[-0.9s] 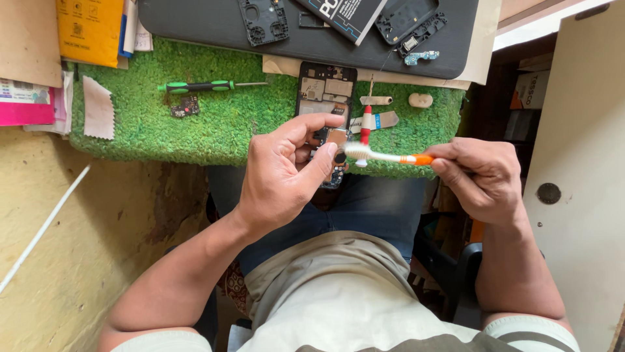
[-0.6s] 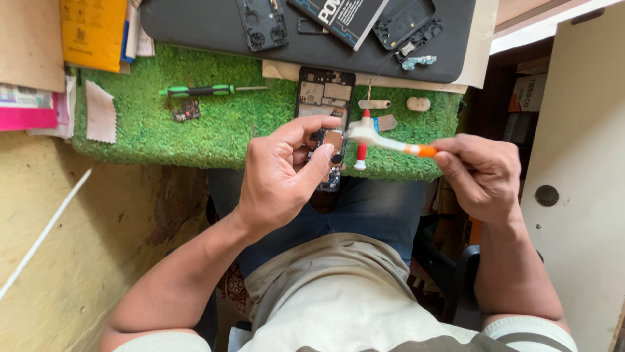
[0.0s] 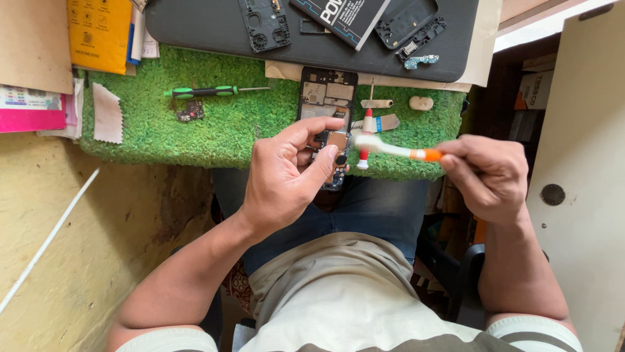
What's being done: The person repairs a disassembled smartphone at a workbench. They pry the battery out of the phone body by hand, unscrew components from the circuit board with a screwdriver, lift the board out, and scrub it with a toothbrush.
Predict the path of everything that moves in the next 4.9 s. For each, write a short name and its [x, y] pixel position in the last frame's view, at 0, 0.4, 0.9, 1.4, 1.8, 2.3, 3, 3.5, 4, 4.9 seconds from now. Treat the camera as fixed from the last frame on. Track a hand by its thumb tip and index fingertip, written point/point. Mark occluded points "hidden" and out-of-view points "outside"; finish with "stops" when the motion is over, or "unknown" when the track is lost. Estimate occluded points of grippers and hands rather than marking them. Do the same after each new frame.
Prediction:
orange and white toothbrush: [410, 154] [406, 149] [404, 158] [402, 159] [399, 173] [402, 164] [392, 175] [378, 186] [401, 169] [412, 146]
right hand: [441, 153]/[434, 150] [437, 155]/[431, 151] [438, 158]/[432, 156] [435, 157]/[431, 154] [430, 170]/[426, 166] [435, 165]/[430, 161] [429, 170]/[422, 166] [414, 185]/[410, 178] [441, 161]/[434, 158] [444, 152]/[438, 148]

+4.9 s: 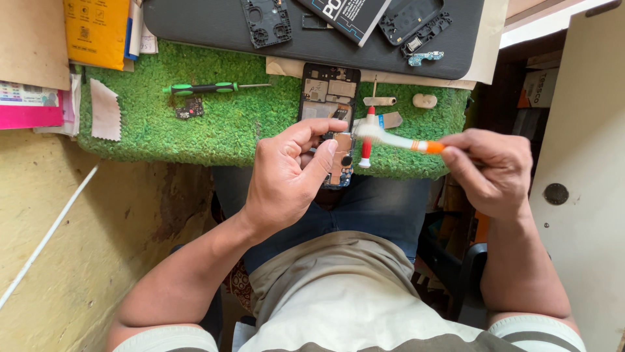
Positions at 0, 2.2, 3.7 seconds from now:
orange and white toothbrush: [414, 145] hidden outside
phone circuit board with copper shield: [339, 155] [278, 96] [305, 99]
opened black smartphone body: [327, 122] [327, 122] [328, 141]
left hand: [332, 145]/[344, 127] [269, 104]/[261, 59] [305, 108]/[298, 66]
right hand: [447, 150]/[441, 146] [428, 6]/outside [329, 214]/[354, 130]

